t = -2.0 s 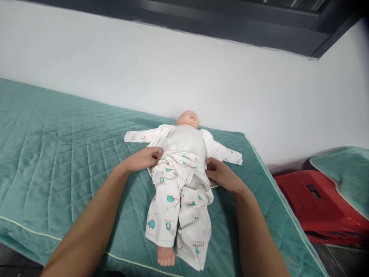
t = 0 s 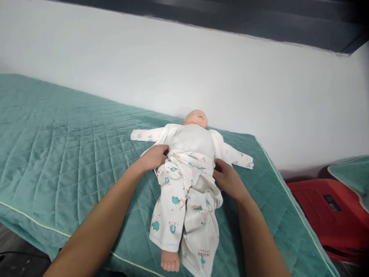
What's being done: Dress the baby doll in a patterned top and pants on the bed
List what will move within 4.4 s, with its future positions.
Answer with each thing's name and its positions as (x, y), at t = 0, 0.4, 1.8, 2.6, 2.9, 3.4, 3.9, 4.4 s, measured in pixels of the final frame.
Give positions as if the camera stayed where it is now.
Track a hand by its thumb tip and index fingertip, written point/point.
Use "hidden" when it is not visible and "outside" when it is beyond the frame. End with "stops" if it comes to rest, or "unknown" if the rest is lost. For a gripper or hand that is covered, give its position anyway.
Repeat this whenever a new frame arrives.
white patterned baby pants: (187, 202) (190, 199) (190, 199) (189, 193) stops
left hand: (165, 158)/(165, 157) (173, 157)/(175, 154) (174, 151)/(178, 148) (181, 133)/(179, 139) (179, 136)/(175, 143) (172, 154)/(171, 151) (170, 149)/(172, 148) unknown
right hand: (210, 170)/(209, 170) (210, 165)/(206, 161) (212, 164)/(211, 161) (202, 154)/(212, 158) (209, 141)/(212, 149) (214, 161)/(213, 157) (212, 162)/(213, 157) (212, 159)/(209, 155)

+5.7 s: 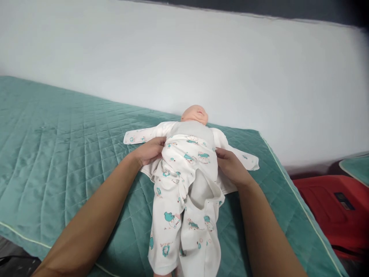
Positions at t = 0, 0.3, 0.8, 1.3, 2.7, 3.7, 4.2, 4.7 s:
left hand: (175, 152)/(179, 145) (175, 152)/(178, 147) (177, 154)/(180, 150) (179, 155)/(182, 147) (180, 151)/(183, 148) (180, 139)/(179, 139) (182, 145)/(178, 147) (180, 129)/(176, 133)
right hand: (208, 159)/(205, 156) (210, 156)/(208, 156) (207, 165)/(203, 153) (207, 160)/(204, 153) (205, 157)/(202, 156) (213, 145)/(212, 146) (202, 155)/(209, 155) (202, 131)/(207, 140)

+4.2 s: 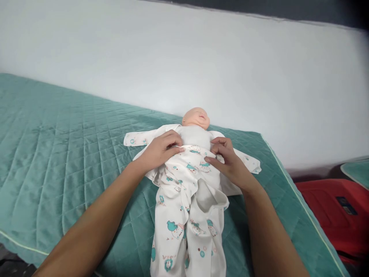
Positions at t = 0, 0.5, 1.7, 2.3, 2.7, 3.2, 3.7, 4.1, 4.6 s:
white patterned baby pants: (189, 206) (188, 198) (189, 195) (187, 207) (188, 207) (185, 204) (174, 226) (179, 215) (182, 214)
left hand: (185, 148)/(180, 150) (183, 131)/(178, 135) (176, 132)/(185, 127) outside/(161, 257) outside/(166, 269) outside/(169, 274) outside outside/(155, 271) outside
right hand: (206, 158)/(212, 158) (205, 133)/(210, 142) (210, 135)/(204, 131) outside/(212, 250) outside/(183, 276) (188, 274)/(177, 262) outside outside outside

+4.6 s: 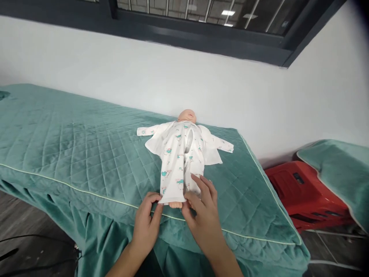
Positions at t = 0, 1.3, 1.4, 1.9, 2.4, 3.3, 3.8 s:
white patterned baby pants: (183, 162) (187, 168) (186, 168) stops
left hand: (161, 202)/(163, 200) (188, 212)/(193, 210) (183, 212)/(188, 210) (165, 162)/(169, 157) (172, 161)/(178, 157) (165, 167)/(168, 169) (155, 153)/(157, 150)
right hand: (188, 200)/(183, 199) (213, 217)/(210, 217) (211, 218)/(207, 216) (204, 171)/(197, 161) (199, 168)/(194, 168) (203, 178)/(197, 179) (220, 158)/(219, 156)

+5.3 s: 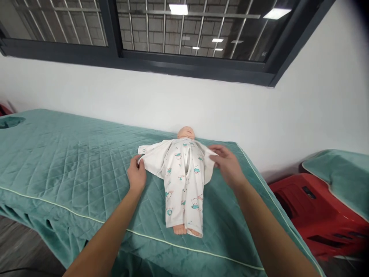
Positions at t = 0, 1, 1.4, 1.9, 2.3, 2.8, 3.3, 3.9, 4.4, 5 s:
white patterned baby top: (183, 158) (184, 152) (183, 152) (185, 151) (185, 150) (184, 150) (183, 150) (183, 153) (183, 155) (182, 149)
left hand: (142, 160)/(141, 155) (182, 163)/(189, 163) (177, 138)/(175, 135) (187, 136)/(188, 137) (187, 136)/(188, 139) (185, 137)/(187, 137) (187, 136)/(189, 136) (185, 138)/(190, 138) (182, 139)/(188, 138) (184, 144)/(186, 145)
right hand: (211, 157)/(209, 149) (196, 137)/(194, 139) (191, 139)/(194, 143) (193, 140)/(193, 142) (189, 136)/(188, 138) (187, 139)/(188, 138) (186, 142)/(185, 138) (192, 137)/(189, 140) (191, 140)/(188, 140) (186, 145)/(191, 147)

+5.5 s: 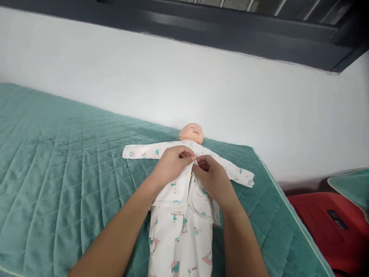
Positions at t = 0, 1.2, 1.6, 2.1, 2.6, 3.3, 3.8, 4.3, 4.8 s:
left hand: (196, 157)/(196, 158) (193, 158)/(192, 156) (194, 161)/(192, 156) (188, 160)/(188, 161) (189, 179)/(188, 180) (195, 175)/(193, 174) (193, 175)/(190, 176) (185, 179)/(189, 179) (183, 178)/(188, 169)
right hand: (194, 164)/(196, 166) (187, 166)/(192, 160) (187, 168)/(188, 159) (195, 179)/(200, 186) (195, 173)/(207, 189) (194, 166)/(199, 184) (197, 162)/(196, 177) stops

